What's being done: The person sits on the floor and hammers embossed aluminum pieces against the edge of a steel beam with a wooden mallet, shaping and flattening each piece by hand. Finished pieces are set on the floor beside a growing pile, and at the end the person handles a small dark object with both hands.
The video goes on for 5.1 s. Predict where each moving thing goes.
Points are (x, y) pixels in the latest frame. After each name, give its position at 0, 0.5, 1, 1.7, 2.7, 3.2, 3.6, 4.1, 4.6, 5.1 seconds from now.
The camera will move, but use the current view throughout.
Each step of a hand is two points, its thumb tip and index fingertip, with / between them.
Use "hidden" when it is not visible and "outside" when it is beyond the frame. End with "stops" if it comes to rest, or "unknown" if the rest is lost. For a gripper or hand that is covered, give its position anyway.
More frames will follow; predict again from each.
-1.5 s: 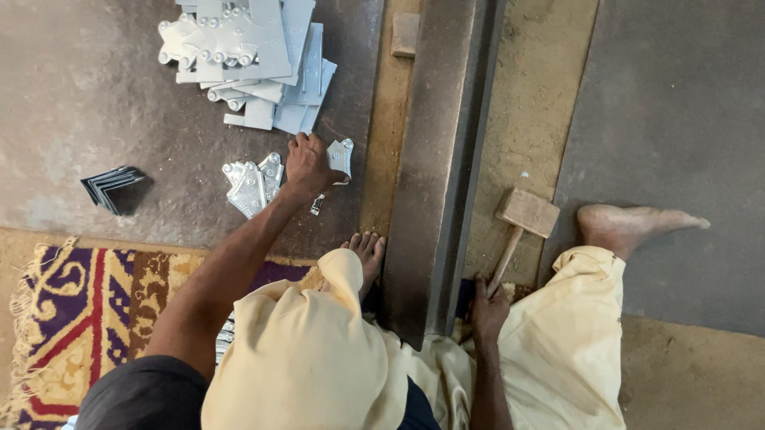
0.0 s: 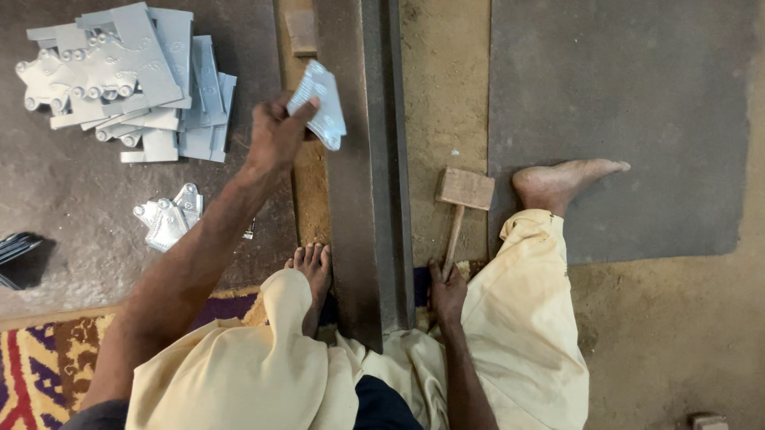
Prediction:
wooden mallet: (464, 193) (465, 192) (468, 127) (613, 76) (412, 137) (503, 118) (449, 142) (492, 122) (496, 96) (469, 127)
stack of triangular embossed aluminum pieces: (320, 105) (352, 122) (354, 123) (354, 125) (355, 134) (355, 156) (354, 133) (382, 203) (376, 208) (333, 123)
left hand: (313, 102)/(322, 105) (350, 114)/(352, 120) (350, 118)/(348, 118) (353, 118)/(351, 120) (353, 127)/(352, 133) (354, 152)/(353, 156) (350, 127)/(352, 130) (360, 201)/(367, 207) (347, 170)/(349, 155) (325, 119)/(333, 133)
right hand: (433, 261)/(436, 276) (449, 251)/(440, 266) (451, 239)/(433, 255) (512, 240)/(480, 246) (419, 233)/(415, 258) (452, 224)/(435, 247) (428, 238)/(423, 261) (443, 226)/(421, 240) (395, 209)/(427, 216) (426, 223)/(428, 237)

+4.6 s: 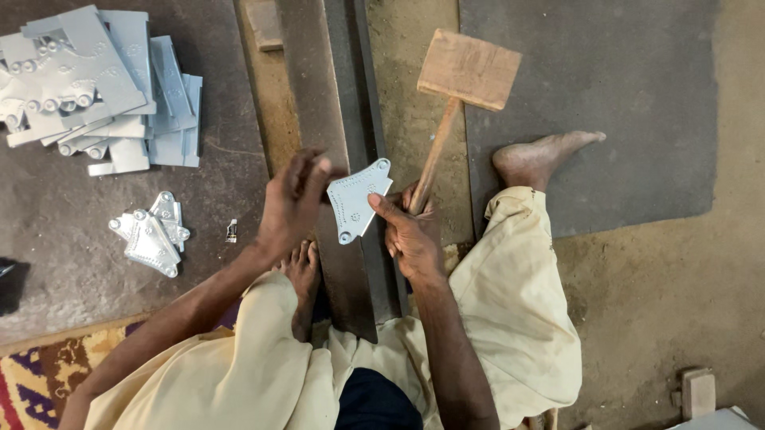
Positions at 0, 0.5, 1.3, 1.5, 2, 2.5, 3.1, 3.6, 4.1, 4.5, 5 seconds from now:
wooden mallet: (466, 76) (444, 110) (578, 44) (422, 74) (374, 119) (426, 87) (438, 174) (436, 186) stops
stack of triangular embossed aluminum pieces: (357, 199) (307, 117) (331, 120) (332, 122) (330, 121) (333, 125) (332, 173) (358, 210) (334, 202) (337, 216) (335, 211)
left hand: (324, 164)/(326, 148) (298, 113)/(308, 127) (323, 114)/(330, 132) (323, 117)/(330, 133) (323, 115)/(326, 133) (324, 124)/(325, 139) (323, 168)/(321, 165) (330, 212)/(348, 221) (324, 217)/(322, 187) (332, 223)/(326, 185) (327, 248)/(332, 187)
right hand: (376, 198)/(410, 203) (409, 209)/(413, 224) (480, 235)/(448, 241) (417, 199)/(404, 211) (405, 220)/(404, 222) (416, 214)/(411, 240) (438, 238)/(431, 267) (387, 213)/(379, 197) (342, 241)/(374, 175) (324, 243)/(337, 181) (327, 265)/(337, 193)

